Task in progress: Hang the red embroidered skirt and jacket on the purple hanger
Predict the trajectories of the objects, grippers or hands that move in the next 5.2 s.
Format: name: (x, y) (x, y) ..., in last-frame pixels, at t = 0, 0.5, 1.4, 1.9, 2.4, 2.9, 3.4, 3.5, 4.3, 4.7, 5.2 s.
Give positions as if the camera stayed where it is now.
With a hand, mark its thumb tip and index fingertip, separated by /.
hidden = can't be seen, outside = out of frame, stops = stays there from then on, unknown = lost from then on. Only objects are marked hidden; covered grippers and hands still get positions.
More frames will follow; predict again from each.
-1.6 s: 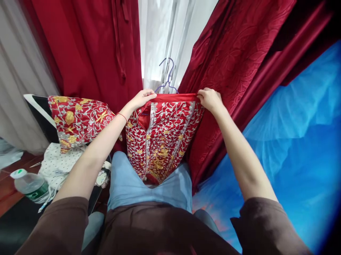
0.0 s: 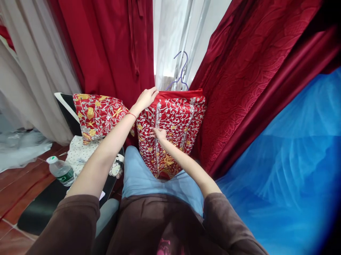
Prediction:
left hand: (159, 92)/(158, 96) (159, 92)/(158, 96) (154, 139)/(151, 138) (155, 135)/(153, 136) (154, 136)/(152, 137) (155, 135)/(152, 138) (142, 131)/(143, 137) (144, 133)/(145, 135) (149, 137)/(149, 138) (151, 138)/(150, 135) (152, 137)/(153, 136)
right hand: (152, 128)/(152, 131) (154, 130)/(153, 133) (154, 134)/(156, 136) (153, 123)/(154, 126) (153, 96)/(154, 100) (148, 96)/(147, 95) (157, 132)/(155, 132) (155, 138)/(154, 135) (161, 144)/(157, 141) (157, 147)/(152, 134) (157, 145)/(153, 138)

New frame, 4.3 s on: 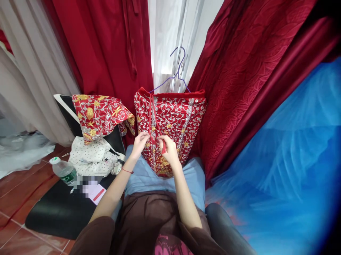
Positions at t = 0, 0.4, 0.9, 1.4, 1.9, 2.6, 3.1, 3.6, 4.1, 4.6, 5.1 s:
left hand: (149, 135)/(149, 136) (151, 136)/(150, 133) (152, 135)/(153, 134) (155, 135)/(155, 134) (154, 125)/(156, 127) (154, 126)/(151, 125) (157, 125)/(157, 129) (154, 123)/(153, 125) (152, 125)/(152, 129) (116, 94)/(114, 94) (154, 97)/(154, 102)
right hand: (161, 141)/(157, 139) (157, 145)/(152, 132) (157, 142)/(153, 136) (157, 128)/(156, 132) (154, 130)/(155, 132) (160, 127)/(158, 129) (159, 129)/(156, 129) (159, 130)/(157, 131) (158, 129)/(159, 129) (191, 101)/(188, 100) (153, 99)/(154, 99)

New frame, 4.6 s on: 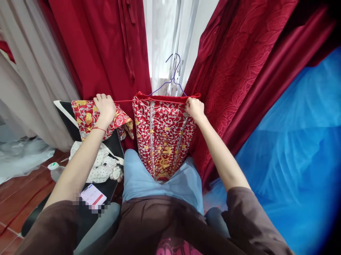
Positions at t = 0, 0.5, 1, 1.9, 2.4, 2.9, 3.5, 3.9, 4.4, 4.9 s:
left hand: (114, 99)/(112, 99) (151, 101)/(152, 105) (148, 100)/(149, 102) (143, 103)/(142, 105) (148, 99)/(148, 105) (142, 96)/(143, 99) (143, 104)/(144, 110) (149, 96)/(150, 99) (153, 107)/(152, 108) (156, 110)/(155, 109)
right hand: (187, 104)/(185, 103) (150, 103)/(151, 103) (154, 102)/(150, 103) (157, 100)/(155, 102) (158, 102)/(155, 103) (162, 99)/(158, 100) (162, 107)/(160, 109) (155, 112)/(155, 114) (157, 99)/(153, 104) (152, 106)/(149, 106)

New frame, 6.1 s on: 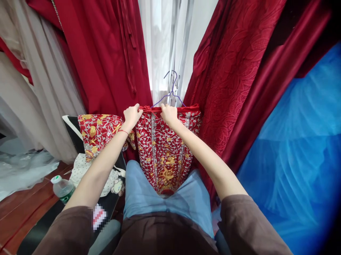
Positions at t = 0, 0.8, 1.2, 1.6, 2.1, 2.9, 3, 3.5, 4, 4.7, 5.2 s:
left hand: (140, 109)/(139, 110) (136, 114)/(136, 114) (136, 111)/(136, 112) (142, 103)/(145, 107) (147, 110)/(143, 112) (145, 112)/(143, 113) (145, 112)/(143, 110) (142, 109)/(141, 112) (141, 110)/(138, 111) (143, 102)/(140, 105) (147, 100)/(146, 105)
right hand: (163, 110)/(162, 107) (168, 112)/(166, 111) (168, 113)/(166, 110) (187, 113)/(188, 105) (191, 114)/(193, 113) (190, 115)/(192, 113) (190, 112)/(193, 114) (196, 112)/(194, 112) (199, 111)/(195, 112) (201, 110)/(193, 108) (198, 108)/(194, 107)

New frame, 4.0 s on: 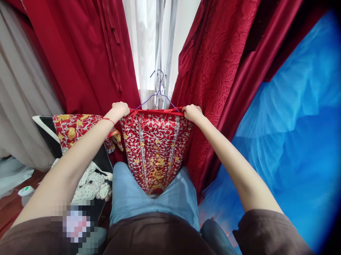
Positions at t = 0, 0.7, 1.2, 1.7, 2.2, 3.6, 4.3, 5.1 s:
left hand: (127, 111)/(124, 112) (130, 102)/(126, 105) (134, 100)/(133, 105) (133, 112)/(138, 106) (136, 108)/(136, 108) (143, 108)/(141, 112) (143, 113)/(142, 118) (135, 114)/(134, 114)
right hand: (185, 112)/(181, 112) (187, 110)/(179, 108) (184, 108)/(180, 108) (184, 115)/(183, 113) (182, 114)/(183, 113) (161, 120)/(160, 115) (147, 116)/(151, 114) (158, 116)/(157, 115)

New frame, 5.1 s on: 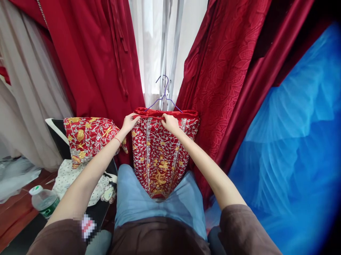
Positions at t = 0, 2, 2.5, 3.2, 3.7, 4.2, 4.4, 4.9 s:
red embroidered skirt: (163, 152) (183, 138) (183, 138) (183, 138) (183, 138) (183, 138) (183, 138) (169, 152)
red embroidered jacket: (90, 137) (153, 164) (157, 161) (170, 139) (155, 142) (148, 173) (146, 173) (123, 142)
left hand: (141, 117)/(139, 117) (153, 123)/(148, 124) (157, 130)/(160, 132) (150, 131)/(144, 133) (133, 105)/(128, 106) (156, 141)/(152, 134) (153, 130)/(151, 132) (114, 97)/(108, 97)
right hand: (163, 119)/(162, 118) (148, 150)/(138, 146) (159, 125)/(162, 122) (183, 90)/(189, 93) (168, 102)/(177, 106) (155, 138)/(158, 139) (155, 130)/(159, 132) (142, 115)/(144, 105)

